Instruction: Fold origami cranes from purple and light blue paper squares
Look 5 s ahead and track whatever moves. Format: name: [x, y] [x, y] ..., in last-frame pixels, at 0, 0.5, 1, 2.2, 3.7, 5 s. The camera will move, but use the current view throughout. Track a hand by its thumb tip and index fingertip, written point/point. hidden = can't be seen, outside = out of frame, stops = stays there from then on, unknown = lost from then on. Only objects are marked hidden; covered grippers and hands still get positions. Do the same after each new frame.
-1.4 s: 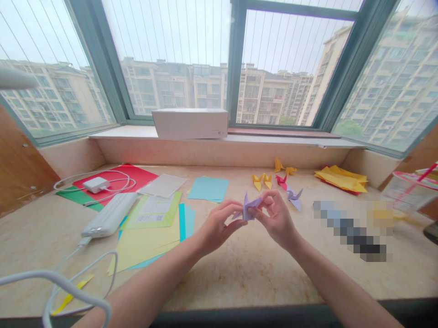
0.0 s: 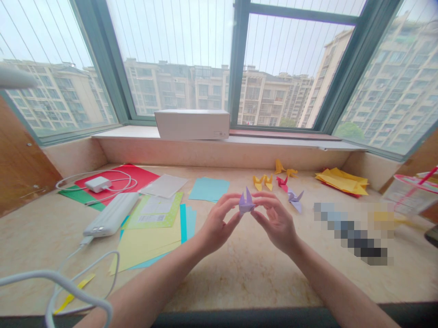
purple origami crane: [246, 203] [240, 204] [236, 207] [244, 201] [247, 204] [244, 209]
left hand: [242, 214]/[250, 206] [244, 214]/[238, 193] [237, 201]/[226, 194] [243, 207]/[244, 204] [244, 209]/[248, 207] [246, 212]/[244, 204]
right hand: [255, 213]/[255, 202] [250, 216]/[248, 212] [243, 220]/[239, 205] [248, 214]/[248, 205] [252, 205]/[258, 202] [250, 209]/[249, 201]

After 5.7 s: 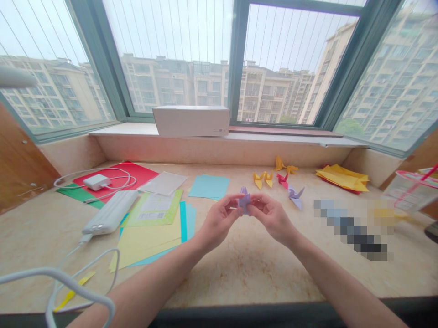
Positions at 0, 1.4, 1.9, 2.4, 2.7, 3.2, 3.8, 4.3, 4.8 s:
purple origami crane: [244, 201] [245, 201] [245, 205] [241, 211] [240, 211] [241, 209] [248, 205] [244, 204] [244, 205]
right hand: [248, 208]/[246, 203] [251, 208]/[256, 200] [250, 211]/[246, 207] [251, 212]/[246, 210] [247, 215]/[242, 210] [251, 213]/[243, 210] [255, 205]/[252, 207] [248, 209]/[250, 210] [248, 206]/[251, 206]

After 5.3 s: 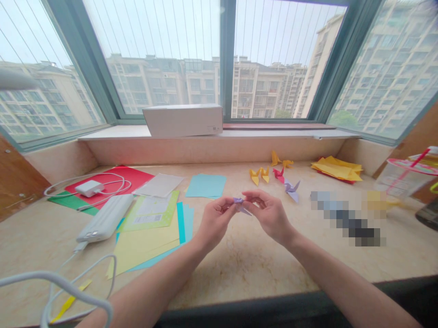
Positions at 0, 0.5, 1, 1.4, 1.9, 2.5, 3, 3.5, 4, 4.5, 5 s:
purple origami crane: [240, 204] [237, 215] [244, 205] [241, 201] [246, 208] [243, 202] [240, 203] [240, 205] [241, 211] stops
left hand: [242, 204]/[242, 206] [237, 199]/[233, 192] [247, 213]/[246, 218] [243, 205]/[245, 213] [248, 213]/[248, 221] [245, 208]/[239, 217] [243, 205]/[243, 208] [240, 203]/[240, 213] [244, 206]/[243, 217] [246, 210]/[245, 212] [245, 210]/[245, 216]
right hand: [244, 204]/[242, 196] [245, 215]/[234, 212] [244, 203]/[241, 203] [249, 199]/[243, 196] [254, 201]/[254, 201] [253, 195]/[249, 195] [248, 199]/[244, 200] [248, 203]/[245, 193] [248, 205]/[244, 198] [251, 206]/[244, 199] [248, 210]/[246, 208]

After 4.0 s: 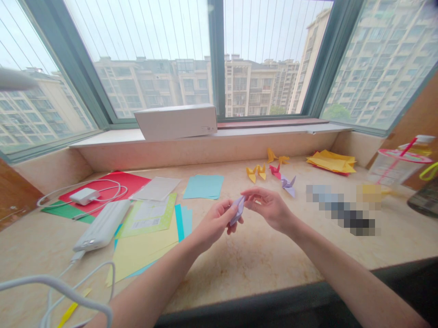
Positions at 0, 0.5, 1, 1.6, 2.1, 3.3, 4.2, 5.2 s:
purple origami crane: [238, 210] [239, 209] [238, 208] [234, 205] [233, 207] [232, 210] stops
left hand: [241, 205]/[240, 215] [243, 209]/[243, 210] [242, 209]/[243, 214] [237, 205]/[239, 209] [237, 205]/[238, 206] [236, 202]/[235, 212] [238, 204]/[237, 211] [238, 202]/[237, 206]
right hand: [245, 203]/[241, 197] [248, 204]/[241, 198] [246, 209]/[243, 206] [245, 209]/[241, 209] [244, 208]/[237, 207] [244, 208]/[239, 207] [242, 208]/[240, 207] [242, 206]/[243, 207]

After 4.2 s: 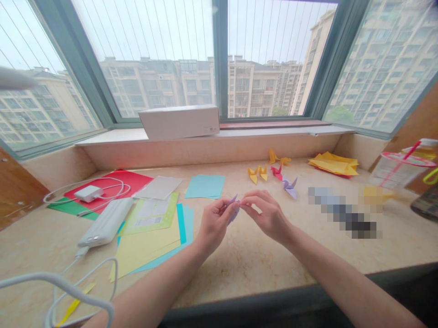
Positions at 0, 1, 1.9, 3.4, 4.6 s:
purple origami crane: [233, 209] [230, 209] [233, 214] [235, 217] [239, 222]

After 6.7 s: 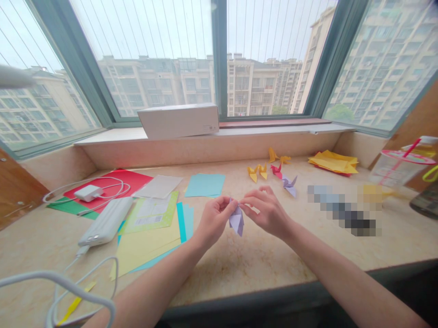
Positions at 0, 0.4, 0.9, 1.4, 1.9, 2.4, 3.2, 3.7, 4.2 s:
purple origami crane: [236, 219] [236, 218] [238, 208] [244, 208] [250, 204] [236, 202] [237, 196] stops
left hand: [238, 202]/[237, 209] [239, 202]/[235, 210] [239, 203]/[240, 202] [241, 206]/[242, 205] [244, 218]/[251, 202] [228, 202]/[235, 190] [222, 199]/[232, 186] [220, 199]/[230, 186] [236, 205]/[237, 198]
right hand: [243, 207]/[243, 209] [242, 207]/[240, 209] [244, 198]/[243, 201] [244, 196]/[246, 201] [249, 192]/[248, 196] [244, 192]/[243, 213] [246, 197]/[254, 216] [243, 200]/[252, 216] [242, 198]/[245, 211]

